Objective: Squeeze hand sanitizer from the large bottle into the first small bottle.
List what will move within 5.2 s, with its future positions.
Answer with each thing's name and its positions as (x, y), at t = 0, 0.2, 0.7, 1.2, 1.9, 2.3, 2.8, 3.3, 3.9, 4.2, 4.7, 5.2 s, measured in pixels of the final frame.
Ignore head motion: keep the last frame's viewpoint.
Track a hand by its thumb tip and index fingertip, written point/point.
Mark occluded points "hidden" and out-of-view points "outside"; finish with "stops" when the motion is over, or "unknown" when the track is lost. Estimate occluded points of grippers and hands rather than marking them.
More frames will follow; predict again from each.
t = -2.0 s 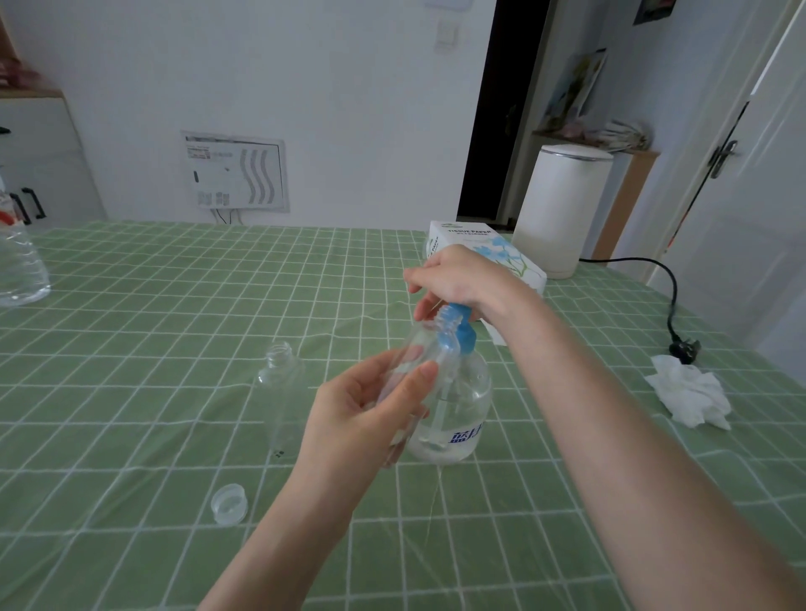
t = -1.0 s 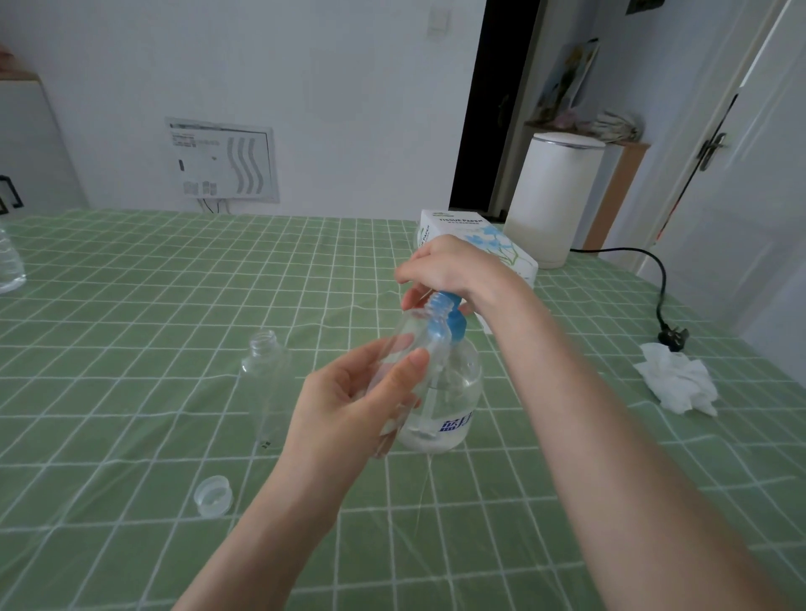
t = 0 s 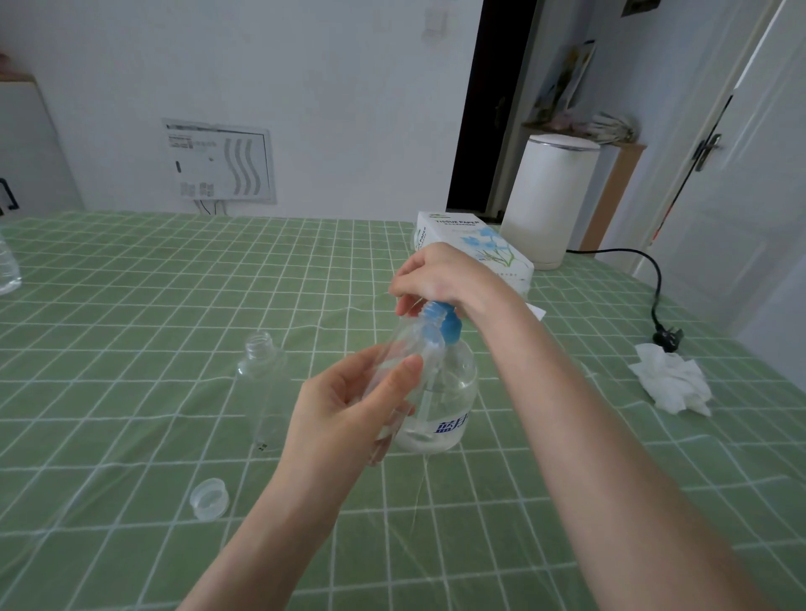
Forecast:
right hand: (399, 293)/(393, 299) (397, 293)/(393, 298) (400, 287)/(400, 294) (398, 268)/(396, 277) (400, 289)/(405, 292) (400, 281)/(395, 287) (401, 272)/(397, 282) (397, 287)/(394, 281) (399, 275)/(403, 280) (396, 271)/(406, 279) (398, 282)/(402, 286) (393, 266)/(403, 273)

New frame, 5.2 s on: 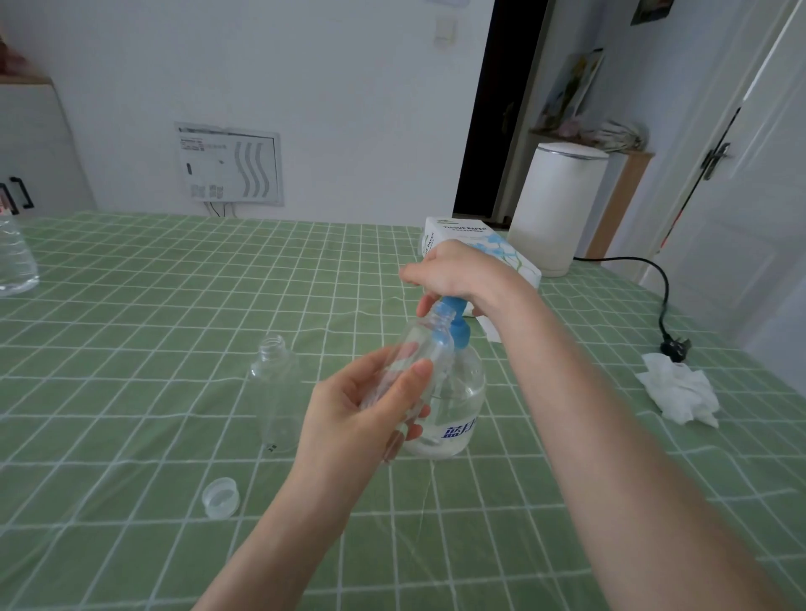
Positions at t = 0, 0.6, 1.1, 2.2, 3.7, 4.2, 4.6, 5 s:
right hand: (404, 272)/(413, 279) (407, 296)/(411, 300) (409, 277)/(412, 283) (410, 281)/(411, 284) (412, 285)/(409, 290) (412, 295)/(411, 299) (414, 275)/(410, 285) (416, 287)/(411, 292)

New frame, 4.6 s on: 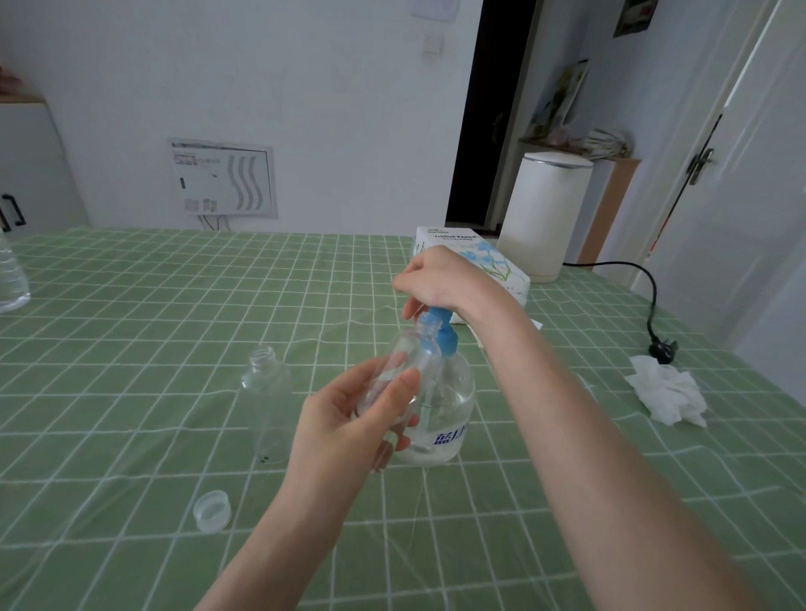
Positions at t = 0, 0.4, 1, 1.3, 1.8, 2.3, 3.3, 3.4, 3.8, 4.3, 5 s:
right hand: (403, 285)/(399, 294) (405, 296)/(401, 301) (404, 286)/(400, 297) (402, 301)/(402, 304) (401, 288)/(398, 297) (400, 297)/(400, 302) (404, 284)/(398, 292) (403, 283)/(399, 292) (400, 305)/(400, 305) (405, 289)/(401, 293) (404, 288)/(402, 291)

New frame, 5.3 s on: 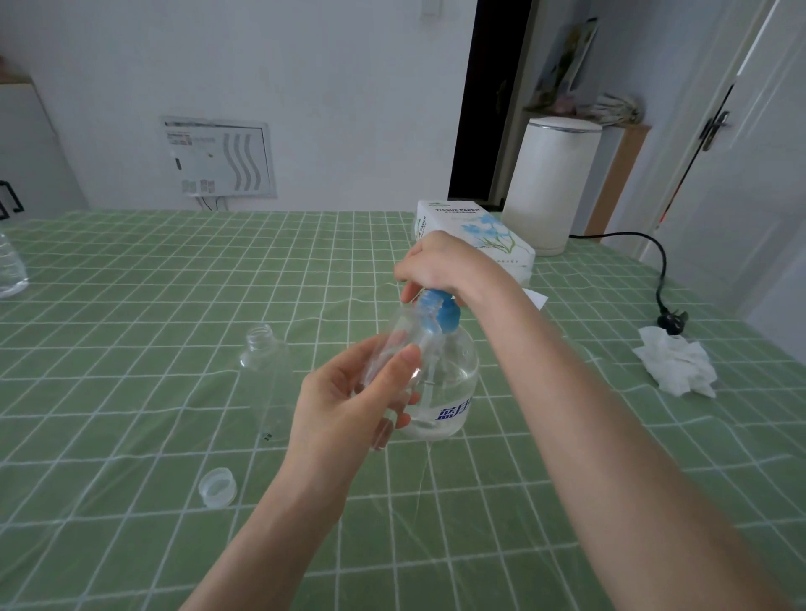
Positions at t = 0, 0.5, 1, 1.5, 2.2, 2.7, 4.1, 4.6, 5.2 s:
right hand: (406, 275)/(401, 279) (401, 258)/(399, 263) (404, 277)/(400, 279) (406, 259)/(404, 267) (404, 258)/(404, 268) (400, 276)/(399, 281) (395, 264)/(395, 274) (398, 270)/(398, 279) (398, 280)/(398, 284)

